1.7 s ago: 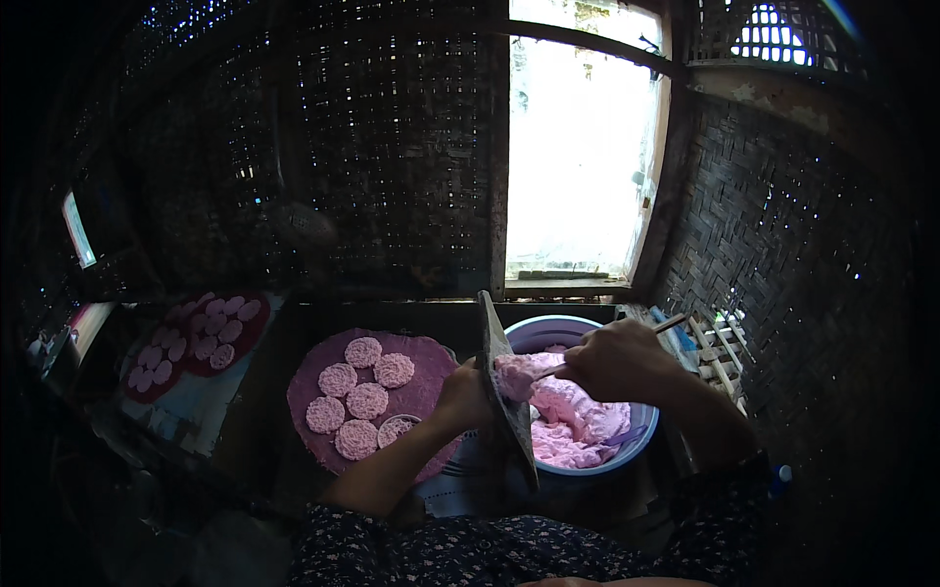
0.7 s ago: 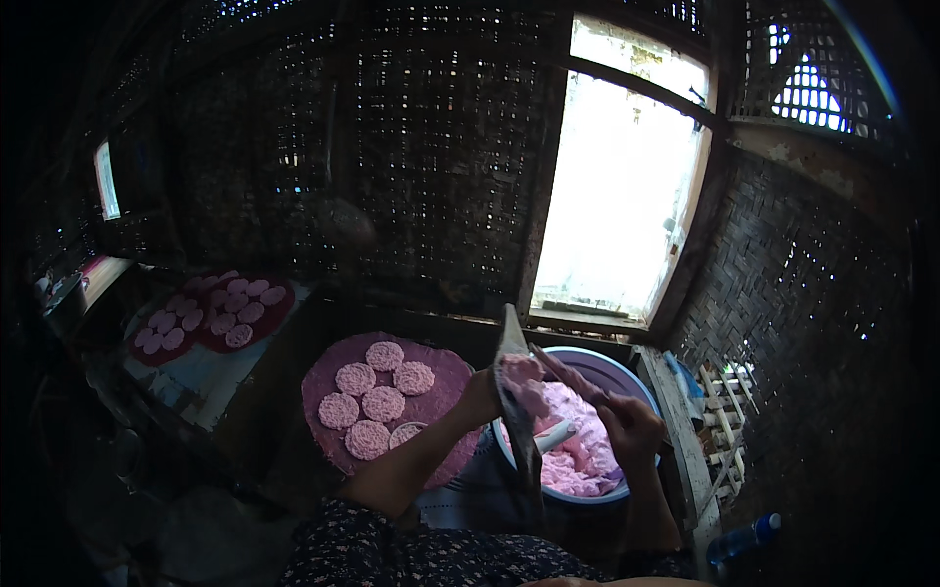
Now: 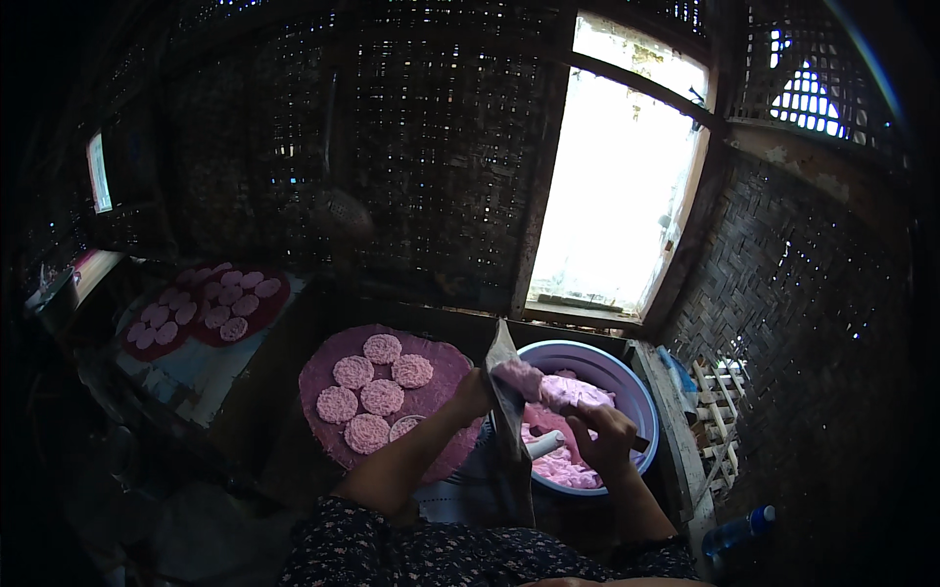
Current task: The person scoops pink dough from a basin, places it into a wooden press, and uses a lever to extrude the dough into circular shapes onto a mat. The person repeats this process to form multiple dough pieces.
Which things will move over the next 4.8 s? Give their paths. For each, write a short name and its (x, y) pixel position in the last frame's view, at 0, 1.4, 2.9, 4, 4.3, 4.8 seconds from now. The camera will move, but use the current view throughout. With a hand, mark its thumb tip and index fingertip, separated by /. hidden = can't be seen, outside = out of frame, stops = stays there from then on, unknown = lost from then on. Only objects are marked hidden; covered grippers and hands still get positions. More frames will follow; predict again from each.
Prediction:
wooden press handle with metal barrel: (504, 390) (410, 417) (417, 399) (424, 417) (412, 406) (411, 410)
wooden press lever with white plunger: (524, 455) (411, 385) (438, 375) (448, 396) (436, 390) (437, 395)
wooden spatula: (573, 406) hidden (569, 465) stops
left hand: (511, 388)/(510, 375) (415, 439)/(419, 408) (357, 312)/(374, 319) (374, 328)/(391, 342) (358, 314)/(377, 327) (358, 322)/(373, 338)
right hand: (571, 421)/(580, 409) (425, 455)/(413, 398) (480, 411)/(477, 431) (482, 440)/(485, 457) (477, 437)/(478, 450) (474, 442)/(481, 452)

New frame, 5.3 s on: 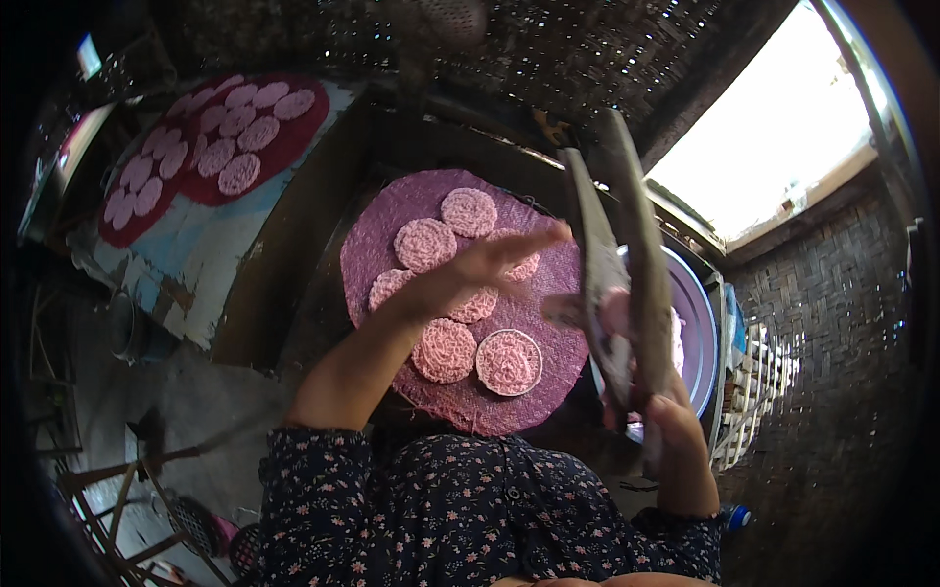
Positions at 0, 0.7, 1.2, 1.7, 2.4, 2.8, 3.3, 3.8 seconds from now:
wooden press handle with metal barrel: (604, 305) (316, 340) (319, 343) (305, 344) (309, 346) (312, 342) (398, 287) (576, 300)
wooden press lever with white plunger: (649, 301) (261, 334) (263, 332) (247, 335) (253, 340) (257, 336) (450, 284) (613, 278)
metal ring mold: (508, 362) (508, 362) (508, 362) (505, 363) (548, 306) (532, 310) stops
left hand: (523, 277)/(558, 231) (289, 347)/(324, 320) (276, 322)/(324, 322) (335, 278)/(329, 321) (340, 286)/(339, 313) (354, 296)/(353, 302) (452, 299)/(442, 256) (487, 118)/(556, 112)
right hand: (655, 408)/(613, 351) (517, 384)/(526, 327) (527, 383)/(532, 334) (538, 355)/(545, 352) (582, 311)/(584, 309) (567, 308)/(573, 308) (590, 320)/(566, 307) (662, 319)/(599, 345)

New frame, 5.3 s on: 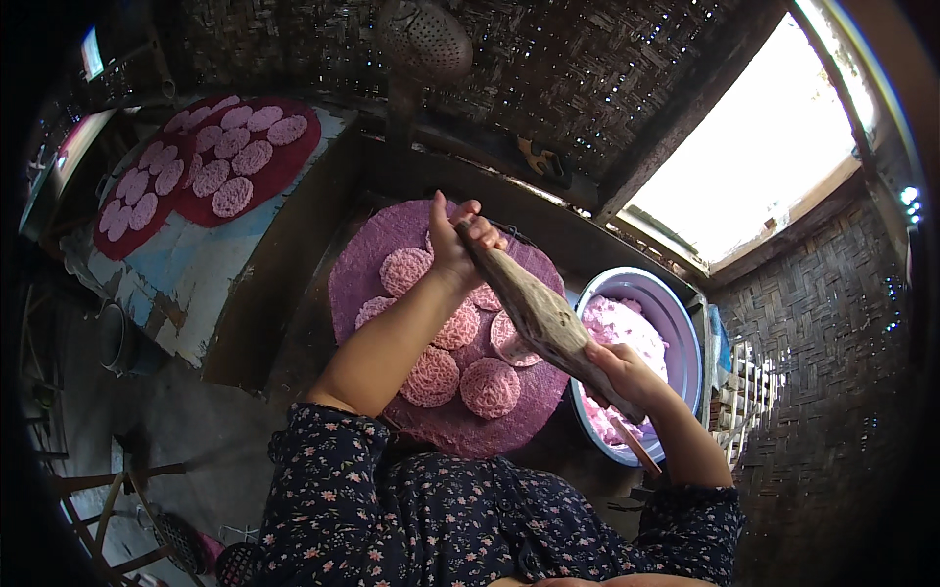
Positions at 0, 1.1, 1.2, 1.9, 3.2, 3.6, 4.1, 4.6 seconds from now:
wooden press handle with metal barrel: (526, 323) (632, 352) (620, 374) (519, 420) (112, 360) (107, 365) (101, 364) (119, 396)
wooden press lever with white plunger: (543, 314) (702, 328) (671, 362) (710, 431) (190, 358) (210, 373) (246, 398) (279, 416)
wooden spatula: (632, 443) (632, 443) (632, 443) (632, 443) (650, 408) (619, 410) (640, 420) (608, 415)
left hand: (434, 192)/(472, 205) (638, 350)/(625, 326) (636, 376)/(625, 350) (544, 434)/(586, 371) (107, 402)/(114, 382) (106, 405)/(116, 389) (100, 413)/(101, 352) (132, 454)/(131, 406)
right hand: (588, 345)/(580, 371) (679, 336)/(715, 311) (667, 361)/(706, 341) (735, 466)/(754, 432) (652, 416)/(650, 415) (603, 418)/(602, 416) (634, 427)/(633, 427) (598, 421)/(597, 420)

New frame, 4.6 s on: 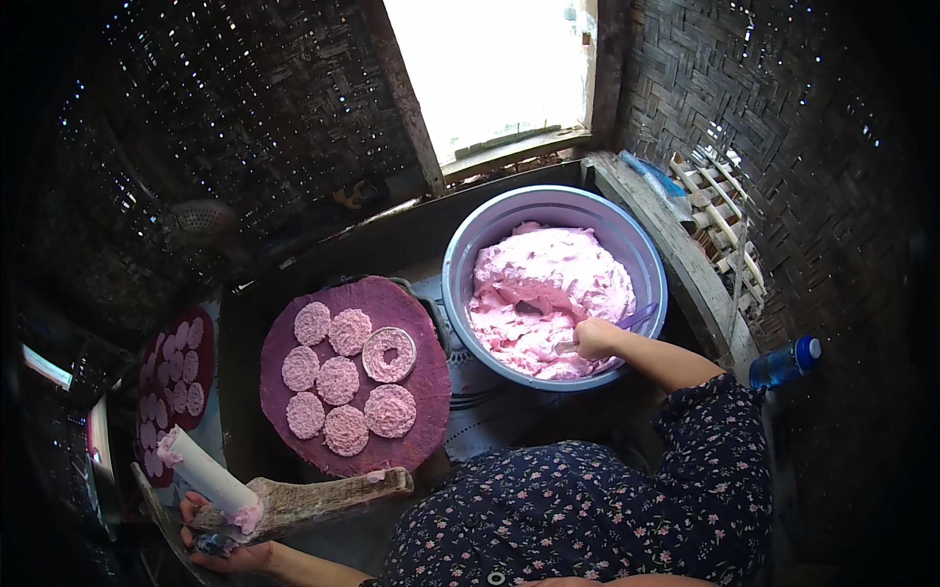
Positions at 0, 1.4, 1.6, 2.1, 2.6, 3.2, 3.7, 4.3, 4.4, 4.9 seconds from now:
wooden press handle with metal barrel: (173, 531) (509, 310) (490, 304) (479, 299) (448, 288) (458, 273) (486, 277) (285, 336) (283, 348) (341, 363)
wooden press lever with white plunger: (267, 508) hidden hidden (517, 377) (486, 364) (509, 341) (521, 347) (431, 395) (455, 401) (341, 374)
wooden spatula: (576, 340) (611, 232) (604, 284) (597, 241) (604, 230) (572, 243) (560, 239) (606, 334) (620, 336) (620, 336)
left hand: (195, 561)/(181, 534) (499, 313)/(495, 286) (487, 307)/(477, 279) (485, 307)/(471, 272) (455, 276)/(459, 252) (474, 270)/(461, 253) (483, 283)/(471, 264) (358, 317)/(342, 296) (365, 350)/(346, 318) (386, 383)/(365, 343)
right hand: (582, 349)/(583, 348) (588, 261)/(593, 233) (557, 316)/(562, 295) (608, 262)/(627, 247) (601, 251)/(597, 244) (595, 279)/(604, 263) (562, 270)/(573, 256) (550, 344)/(530, 305) (542, 322)/(462, 384) (417, 403)/(396, 238)

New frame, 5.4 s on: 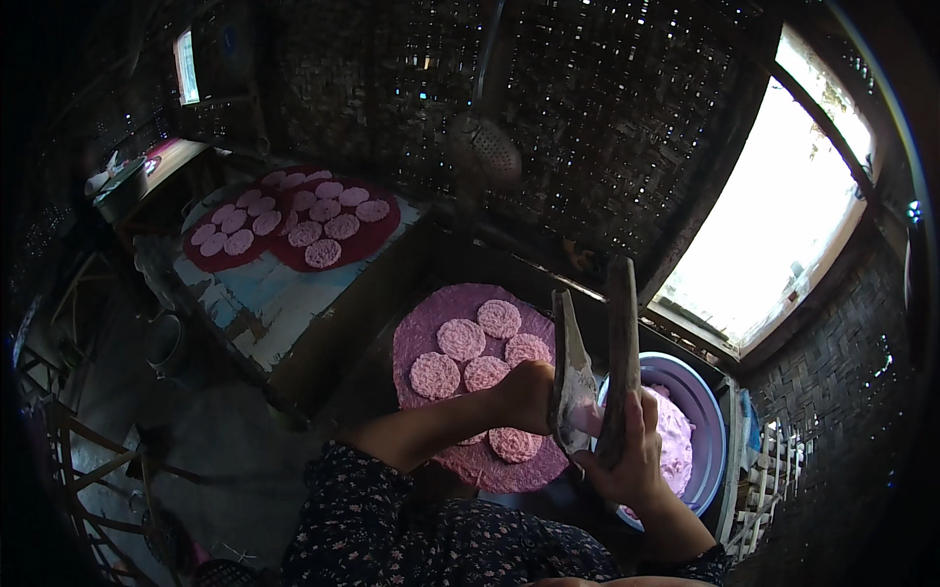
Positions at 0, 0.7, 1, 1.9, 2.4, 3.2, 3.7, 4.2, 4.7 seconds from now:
wooden press handle with metal barrel: (573, 393) (587, 363) (572, 372) (612, 391) (576, 548) (510, 496) stops
wooden press lever with white plunger: (621, 374) (630, 330) (598, 347) (648, 374) (594, 545) (509, 509) stops
left hand: (571, 419)/(569, 397) (524, 217)/(578, 207) (505, 260)/(544, 256) (514, 244)/(565, 259) (488, 387)/(489, 371) (367, 419)/(362, 406) (346, 414)/(341, 403) (359, 412)/(353, 400) (359, 412)/(355, 400)
right hand: (573, 461)/(626, 392) (683, 390)/(611, 402) (640, 395)/(615, 408) (666, 462)/(632, 449) outside/(606, 555) (549, 472)/(552, 430) (540, 457)/(529, 420) (540, 452)/(535, 409) (534, 454)/(531, 407)

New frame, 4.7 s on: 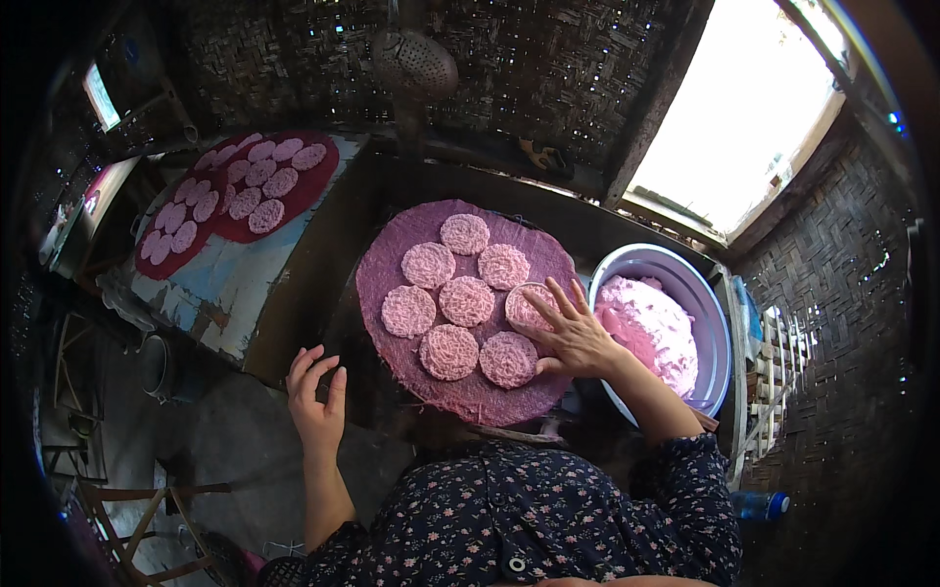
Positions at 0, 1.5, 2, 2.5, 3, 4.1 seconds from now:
metal ring mold: (532, 308) (536, 307) (546, 295) (550, 310) (539, 306) (576, 319)
left hand: (339, 373)/(332, 361) (353, 364)/(344, 354) (354, 367)/(345, 356) (360, 366)/(351, 356) (354, 368)/(344, 359) (364, 332)/(347, 311)
right hand: (533, 373)/(519, 323) (562, 307)/(567, 304) (572, 297)/(574, 295) (583, 309)/(586, 306) (572, 306)/(577, 305) (607, 323)/(611, 325)

